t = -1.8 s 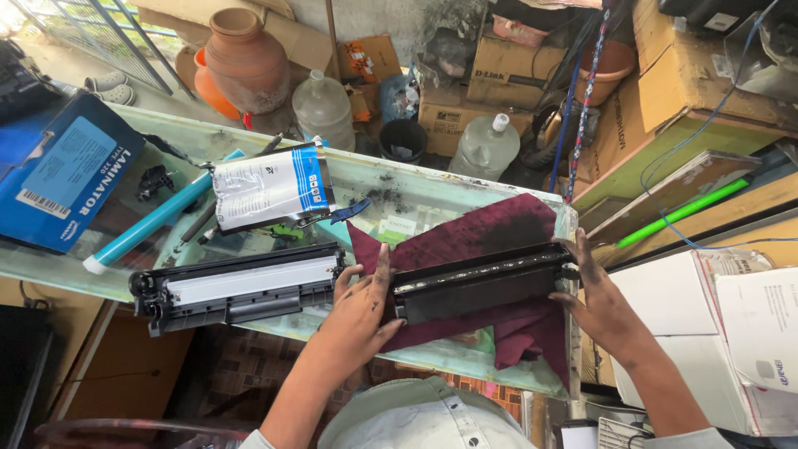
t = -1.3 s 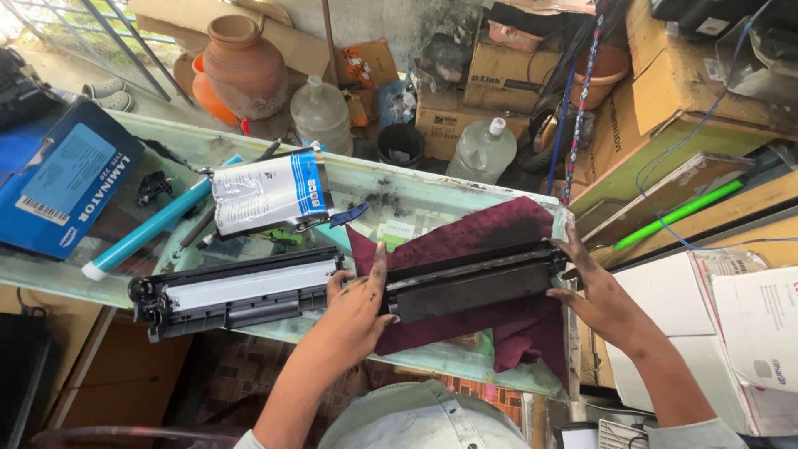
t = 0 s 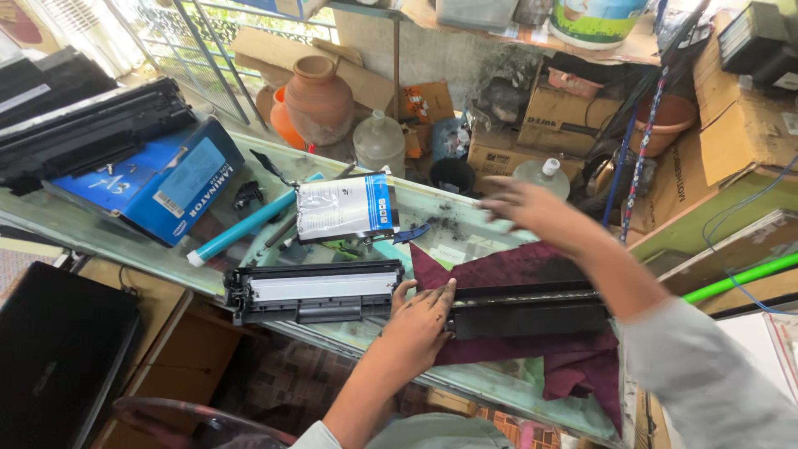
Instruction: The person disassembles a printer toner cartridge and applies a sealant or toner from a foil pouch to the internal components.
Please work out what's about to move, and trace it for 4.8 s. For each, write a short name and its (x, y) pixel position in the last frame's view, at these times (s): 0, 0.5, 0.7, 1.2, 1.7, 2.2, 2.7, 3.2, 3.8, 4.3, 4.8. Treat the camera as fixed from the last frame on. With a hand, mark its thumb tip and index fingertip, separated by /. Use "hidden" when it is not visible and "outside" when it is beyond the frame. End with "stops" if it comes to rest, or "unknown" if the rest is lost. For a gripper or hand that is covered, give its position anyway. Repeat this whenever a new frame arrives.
white and blue foil toner pouch: (345, 207) (346, 210) (351, 211) (371, 191) (579, 214) (661, 268) (651, 263) (639, 260) (633, 259) (624, 260) (617, 256)
long black toner cartridge hopper: (526, 312) (485, 319) (484, 318) (498, 316) (530, 313) (519, 313) stops
right hand: (498, 208)/(494, 185) (381, 200)/(404, 175) (386, 199)/(403, 178) (415, 186)/(414, 175) (628, 212)/(624, 188) (714, 274)/(729, 243) (721, 253)/(733, 218) (688, 249)/(698, 202) (666, 252)/(660, 194) (663, 247)/(648, 191) (653, 241)/(632, 183)

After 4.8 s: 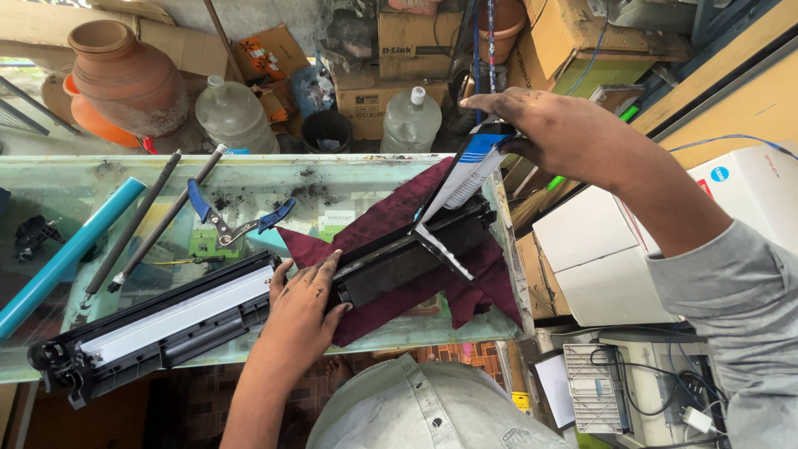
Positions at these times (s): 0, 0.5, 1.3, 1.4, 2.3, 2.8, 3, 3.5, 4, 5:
white and blue foil toner pouch: (463, 178) (457, 183) (454, 183) stops
right hand: (500, 150)/(466, 96) (493, 146)/(453, 107) (492, 139)/(442, 109) (495, 136)/(439, 108) (492, 133)/(434, 111) (490, 138)/(428, 112) (493, 139)/(426, 112) (486, 140)/(427, 113) (484, 137)/(429, 113) (491, 145)/(436, 117)

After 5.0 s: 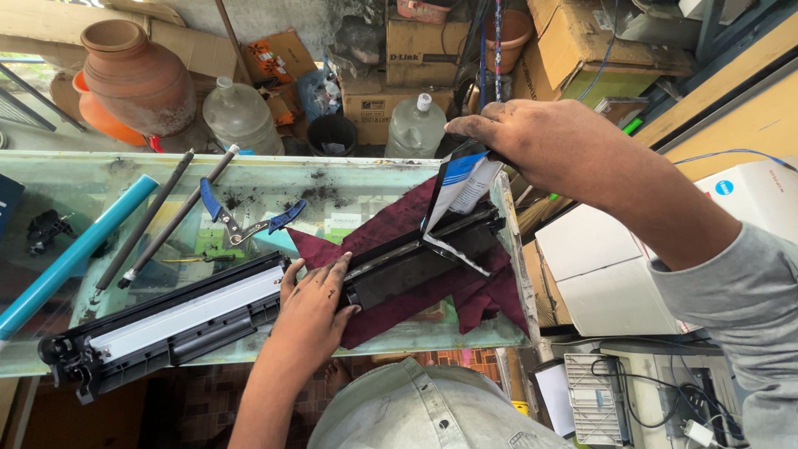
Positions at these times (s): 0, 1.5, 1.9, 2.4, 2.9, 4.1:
white and blue foil toner pouch: (463, 188) (461, 189) (461, 189) (460, 188) (469, 187) (572, 187)
right hand: (504, 150)/(451, 122) (505, 149)/(447, 127) (505, 148)/(447, 126) (503, 144)/(444, 122) (526, 159)/(458, 122) (588, 216)/(591, 195)

